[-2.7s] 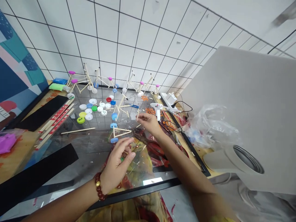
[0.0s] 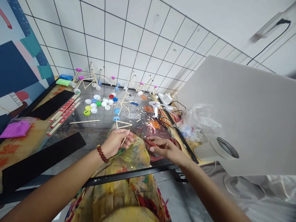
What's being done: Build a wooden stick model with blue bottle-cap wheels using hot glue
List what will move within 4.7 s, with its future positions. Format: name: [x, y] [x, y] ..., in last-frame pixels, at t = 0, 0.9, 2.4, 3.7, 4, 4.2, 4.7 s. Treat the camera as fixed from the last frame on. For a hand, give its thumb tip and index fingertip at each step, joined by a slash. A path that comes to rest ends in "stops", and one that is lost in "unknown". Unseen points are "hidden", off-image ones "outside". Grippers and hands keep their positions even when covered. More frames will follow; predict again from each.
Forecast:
short wooden stick: [125, 139] [130, 136] hidden hidden [122, 110] [123, 109] [133, 110]
red-handled pliers: [147, 141] [146, 144] [140, 134] [133, 112] [137, 118] [139, 120] [145, 122]
left hand: [133, 133]/[132, 135] [134, 136]/[133, 141] [126, 129]/[129, 132] unknown
right hand: [150, 149]/[151, 152] [150, 154]/[144, 148] [146, 142]/[142, 133] [141, 122]/[139, 113] [142, 130]/[138, 128] [140, 133]/[140, 131] [146, 133]/[143, 121]

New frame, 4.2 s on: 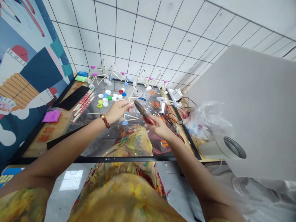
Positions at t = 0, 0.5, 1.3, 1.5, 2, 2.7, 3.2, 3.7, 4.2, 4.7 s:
short wooden stick: [130, 104] [139, 105] [144, 110] [144, 110] [144, 110] [145, 105] stops
red-handled pliers: [145, 114] [151, 112] [153, 111] [153, 112] [152, 111] [157, 112] [154, 112] [154, 112] [152, 114] [155, 112]
left hand: [132, 106]/[133, 110] [142, 106]/[142, 110] [143, 107]/[145, 111] [143, 109]/[144, 112] [142, 107]/[144, 110] [148, 105]/[148, 109] [147, 108]/[147, 114] [145, 107]/[146, 110] [145, 109]/[145, 111] [145, 106]/[145, 109]
right hand: [144, 126]/[144, 124] [150, 126]/[148, 116] [153, 123]/[151, 117] [156, 125]/[151, 118] [152, 123]/[150, 118] [155, 126]/[155, 115] [153, 126]/[149, 124] [153, 128]/[153, 118] [151, 126]/[149, 122] [154, 126]/[154, 118]

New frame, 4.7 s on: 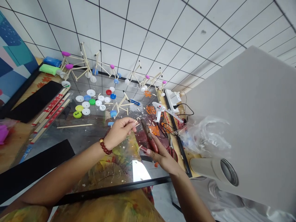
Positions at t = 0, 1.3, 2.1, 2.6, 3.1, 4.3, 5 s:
short wooden stick: [136, 124] [132, 126] [141, 130] [148, 143] [147, 145] [147, 139] [132, 107]
red-handled scissors: [171, 148] [171, 148] [160, 157] [154, 160] [153, 158] [173, 151] [173, 151]
left hand: [137, 123]/[137, 126] [137, 124]/[135, 122] [144, 132]/[143, 131] [147, 142]/[150, 145] [148, 145]/[148, 148] [151, 142]/[150, 141] [115, 103]/[113, 97]
right hand: [147, 149]/[147, 133] [145, 141]/[151, 133] [160, 159]/[162, 159] [145, 159]/[153, 161] [145, 153]/[150, 161] [145, 142]/[143, 143] [131, 110]/[130, 111]

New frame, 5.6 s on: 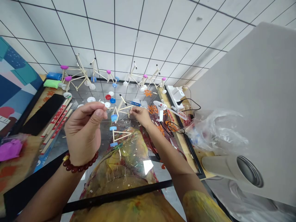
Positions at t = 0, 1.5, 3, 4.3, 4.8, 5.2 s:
short wooden stick: [130, 111] [140, 117] [133, 109] stops
left hand: [106, 111]/[103, 106] [115, 115]/[116, 111] [121, 118]/[117, 107] stops
right hand: [130, 112]/[130, 113] [139, 117]/[138, 117] [132, 111]/[131, 111] stops

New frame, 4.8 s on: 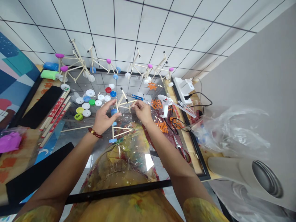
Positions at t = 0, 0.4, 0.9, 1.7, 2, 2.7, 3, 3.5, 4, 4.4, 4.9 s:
white hot glue gun: [165, 103] [165, 103] [165, 103] [165, 103] [165, 103] [165, 103] [165, 100] [153, 114] [141, 112] stops
left hand: [120, 113]/[117, 100] [120, 113]/[117, 100] [120, 113]/[117, 100] [121, 115]/[115, 98] [120, 115]/[114, 98] [113, 108]/[107, 95] [120, 114]/[112, 97] [120, 114]/[114, 98] stops
right hand: [133, 106]/[132, 106] [133, 105]/[132, 107] [133, 106]/[132, 107] [137, 103]/[138, 97] [161, 134]/[160, 136] [166, 122]/[168, 119] [161, 104]/[163, 107] [148, 119]/[146, 115] [138, 115]/[140, 113] stops

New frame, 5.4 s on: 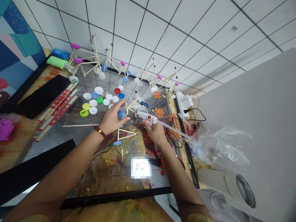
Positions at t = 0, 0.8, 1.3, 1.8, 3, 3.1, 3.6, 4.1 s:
white hot glue gun: [148, 117] [148, 119] [149, 118] [147, 118] [157, 117] [165, 117] [182, 112] hidden
right hand: [143, 120]/[144, 118] [145, 122]/[145, 120] [145, 121]/[145, 119] [143, 121]/[144, 119] [152, 121]/[150, 117] [159, 120]/[156, 118] [175, 111]/[171, 113] unknown

